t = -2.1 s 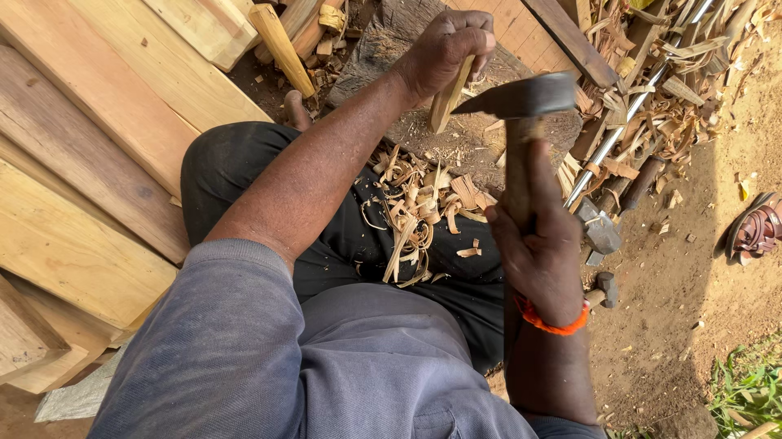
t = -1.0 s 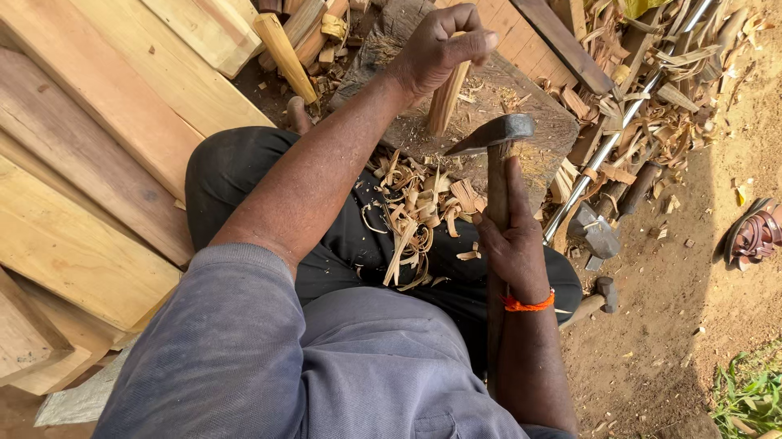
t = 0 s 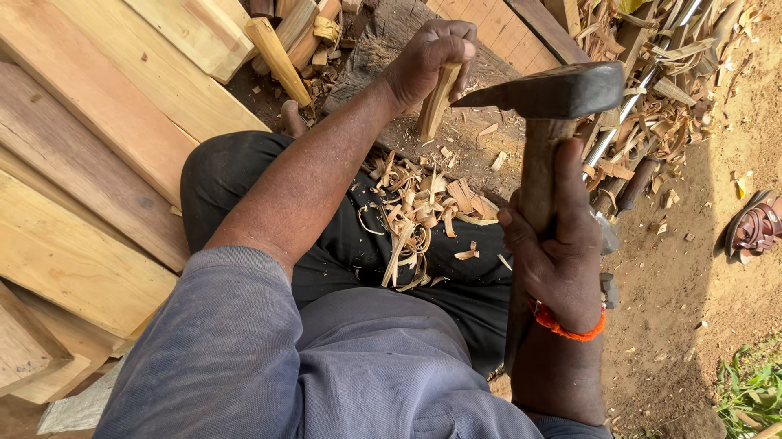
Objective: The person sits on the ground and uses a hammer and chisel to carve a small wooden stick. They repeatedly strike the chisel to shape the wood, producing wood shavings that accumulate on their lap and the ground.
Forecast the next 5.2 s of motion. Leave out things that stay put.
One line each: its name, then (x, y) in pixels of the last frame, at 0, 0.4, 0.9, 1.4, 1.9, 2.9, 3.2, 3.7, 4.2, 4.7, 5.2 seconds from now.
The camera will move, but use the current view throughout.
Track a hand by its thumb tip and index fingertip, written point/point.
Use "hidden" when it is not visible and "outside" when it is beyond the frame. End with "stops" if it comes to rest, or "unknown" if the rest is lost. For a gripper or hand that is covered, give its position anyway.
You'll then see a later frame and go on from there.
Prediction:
adze with a steel head and wooden handle: (542, 165) (493, 199) (482, 193) (483, 195) (482, 202) (496, 188) (473, 184) (469, 190) (470, 198) (488, 207) (546, 253)
short faceted wooden stick: (440, 95) (446, 95) (443, 93) (454, 92) (453, 96) (442, 117) (438, 110) (438, 111) (435, 117) (450, 119) (484, 154)
left hand: (466, 49)/(458, 62) (487, 50)/(479, 65) (488, 51)/(470, 61) (493, 55)/(470, 64) (489, 67)/(447, 57) (465, 65)/(454, 60) (463, 64)/(451, 64) (469, 66)/(458, 63) (464, 82)/(449, 78) (474, 65)/(446, 71) (459, 134)/(435, 117)
right hand: (509, 215)/(571, 145) (475, 224)/(510, 165) (461, 217)/(492, 155) (463, 221)/(494, 164) (465, 227)/(499, 170) (477, 222)/(509, 151) (460, 215)/(481, 143) (455, 217)/(479, 143) (454, 220)/(483, 152) (466, 227)/(503, 165) (528, 244)/(595, 200)

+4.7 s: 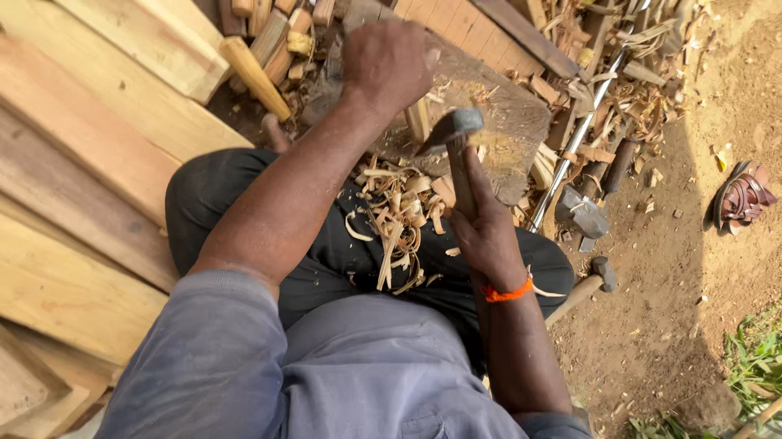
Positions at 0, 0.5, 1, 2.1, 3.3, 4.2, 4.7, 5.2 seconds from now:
adze with a steel head and wooden handle: (464, 189) (531, 226) (519, 227) (517, 225) (525, 222) (518, 217) (515, 227) (521, 222)
short faceted wooden stick: (415, 107) (427, 127) (443, 198) (387, 214) (362, 52) stops
handful of wood shavings: hidden hidden hidden (424, 218) (432, 208) (475, 165) hidden hidden
handful of wood shavings: hidden hidden hidden hidden hidden hidden (432, 214) (375, 169)
left hand: (434, 50)/(407, 60) (429, 120)/(405, 108) (440, 219)/(421, 177) (393, 257)/(398, 235) (399, 230)/(450, 203) (461, 165)/(483, 160) (630, 192)/(594, 159) (388, 191)/(362, 150)
right hand: (446, 211)/(472, 145) (512, 220)/(573, 167) (501, 213)/(569, 164) (508, 208)/(563, 154) (515, 224)/(549, 168) (510, 218)/(546, 164) (510, 224)/(546, 170) (507, 227)/(545, 172)

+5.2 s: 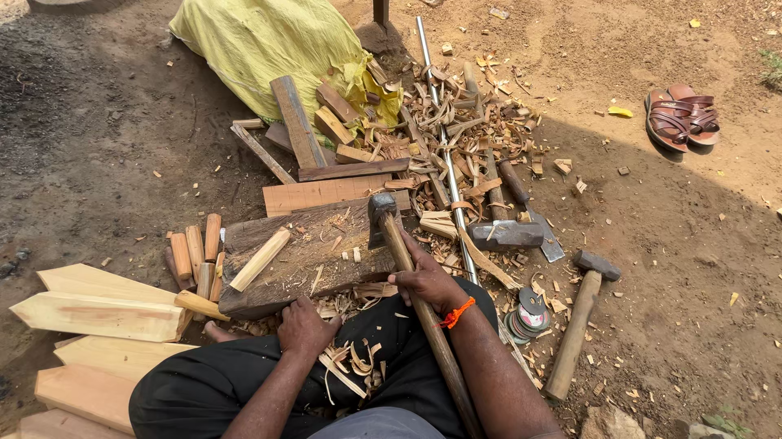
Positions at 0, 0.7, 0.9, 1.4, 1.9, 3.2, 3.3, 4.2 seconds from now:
handful of wood shavings: (320, 312) (318, 310) (322, 311) (364, 82) hidden hidden hidden hidden
left hand: (342, 320)/(307, 307) (324, 315)/(309, 301) (327, 318)/(314, 301) (382, 105)/(338, 47) (370, 323)/(378, 309) (342, 315)/(326, 306) (349, 313)/(327, 306) (348, 314)/(336, 301)

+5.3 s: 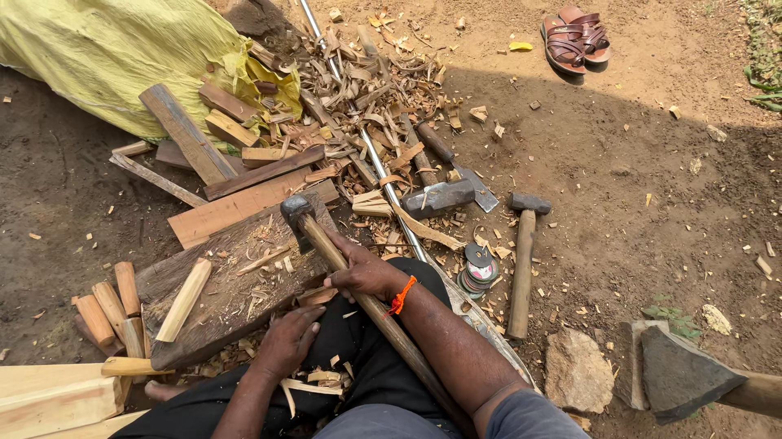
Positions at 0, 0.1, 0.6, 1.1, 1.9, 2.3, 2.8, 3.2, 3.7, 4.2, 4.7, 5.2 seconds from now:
adze with a steel head and wooden handle: (342, 270) (340, 268) (342, 265) (341, 267) (345, 263) (346, 264) (347, 265) (348, 264) (356, 260) (347, 255) (317, 272) (339, 250)
short faceted wooden stick: (184, 300) (184, 300) (184, 300) (184, 300) (184, 300) (184, 300) (184, 300) (184, 300) (192, 296) (200, 291) (214, 258) (233, 285)
handful of wood shavings: hidden hidden hidden hidden (298, 320) (295, 321) (287, 322) (197, 229) hidden hidden hidden hidden
left hand: (317, 326)/(322, 310) (300, 327)/(307, 315) (299, 327)/(278, 332) (286, 323)/(250, 351) (302, 326)/(274, 331) (306, 320)/(283, 323) (293, 326)/(281, 328) (215, 224)/(199, 247) (278, 168)/(255, 155) (210, 287)/(191, 275) (180, 250)/(215, 225) (256, 269)/(239, 258)
right hand: (326, 284)/(321, 226) (326, 284)/(321, 226) (328, 282)/(324, 225) (329, 281)/(329, 223) (327, 279)/(323, 220) (331, 278)/(324, 219) (332, 281)/(328, 222) (335, 279)/(329, 222) (341, 278)/(337, 225) (328, 269)/(325, 216) (318, 293)/(292, 238) (343, 271)/(322, 218)

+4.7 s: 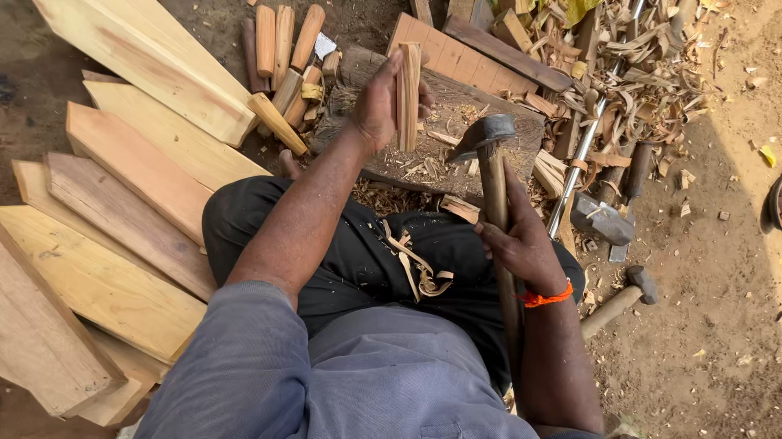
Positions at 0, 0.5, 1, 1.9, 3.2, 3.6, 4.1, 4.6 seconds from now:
adze with a steel head and wooden handle: (497, 213) (533, 215) (503, 204) (510, 165) (491, 162) (495, 148) (490, 156) (465, 168)
short faceted wooden stick: (408, 96) (378, 127) (397, 122) (393, 127) (386, 132) (386, 130) stops
left hand: (395, 58)/(426, 58) (409, 133)/(402, 106) (420, 108)/(425, 117) (411, 95)/(417, 102) (411, 94)/(413, 100) (410, 93)/(412, 101) (409, 88)/(410, 97) (403, 81)/(405, 87)
right hand: (480, 230)/(504, 161) (512, 232)/(550, 173) (488, 227)/(512, 159) (485, 222)/(519, 148) (472, 215)/(509, 138) (472, 207)/(512, 132) (465, 208)/(509, 129) (453, 217)/(476, 147)

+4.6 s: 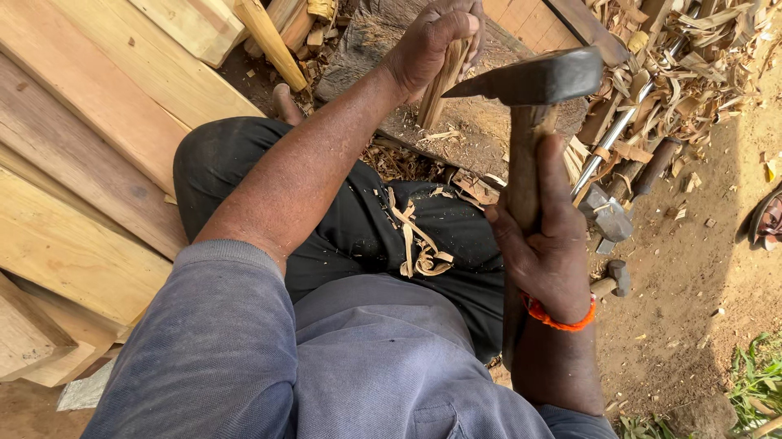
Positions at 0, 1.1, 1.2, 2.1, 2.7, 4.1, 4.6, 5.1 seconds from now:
adze with a steel head and wooden handle: (528, 159) (563, 147) (588, 153) (553, 140) (481, 160) (516, 141) (523, 137) (477, 162)
left hand: (473, 29)/(471, 36) (474, 27)/(465, 49) (474, 36)/(463, 51) (474, 33)/(464, 44) (465, 19)/(462, 29) (481, 22)/(469, 36) (476, 21)/(464, 35) (468, 7)/(461, 20)
right hand: (494, 209)/(552, 138) (516, 207)/(586, 124) (527, 210)/(617, 131) (508, 198)/(576, 121) (464, 201)/(495, 126) (491, 186)/(546, 91) (491, 184)/(545, 95) (455, 202)/(484, 125)

